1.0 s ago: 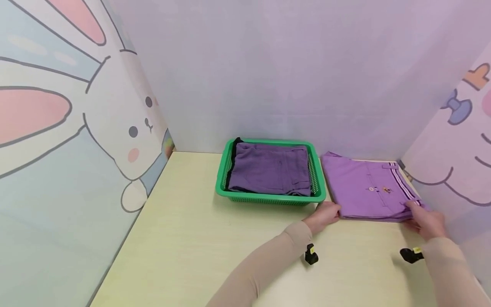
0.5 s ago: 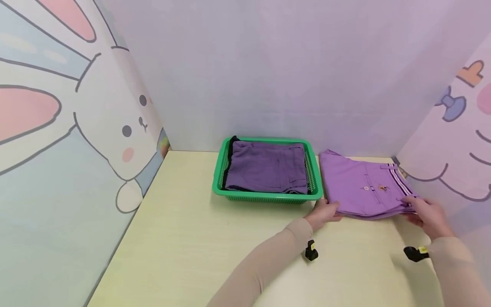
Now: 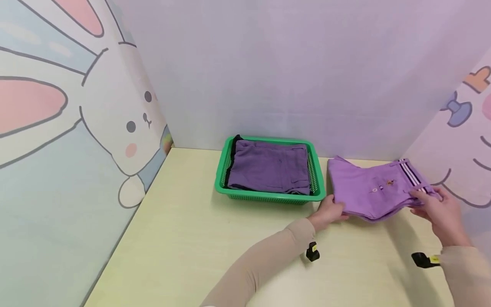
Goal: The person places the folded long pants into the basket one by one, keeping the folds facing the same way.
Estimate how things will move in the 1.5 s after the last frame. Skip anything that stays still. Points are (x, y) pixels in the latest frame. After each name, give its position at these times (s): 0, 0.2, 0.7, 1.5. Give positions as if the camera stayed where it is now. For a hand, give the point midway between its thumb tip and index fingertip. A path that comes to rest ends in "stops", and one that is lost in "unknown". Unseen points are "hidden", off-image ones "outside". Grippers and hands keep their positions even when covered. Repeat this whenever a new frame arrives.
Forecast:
light purple folded pants with striped waistband: (374, 189) (378, 186) (386, 170) (342, 154)
left hand: (347, 204) (353, 202) (353, 187) (305, 163)
right hand: (420, 191) (422, 185) (433, 170) (383, 164)

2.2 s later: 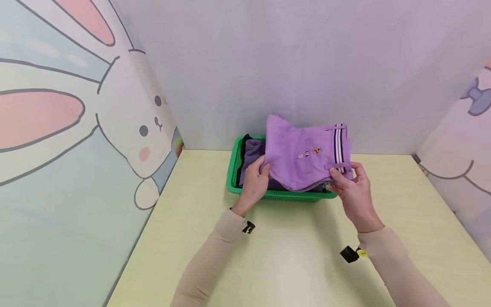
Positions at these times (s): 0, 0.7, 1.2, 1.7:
light purple folded pants with striped waistband: (305, 156) (285, 159) stops
left hand: (272, 159) (252, 169) (243, 170) (238, 172)
right hand: (340, 167) (316, 174) (316, 174) (322, 172)

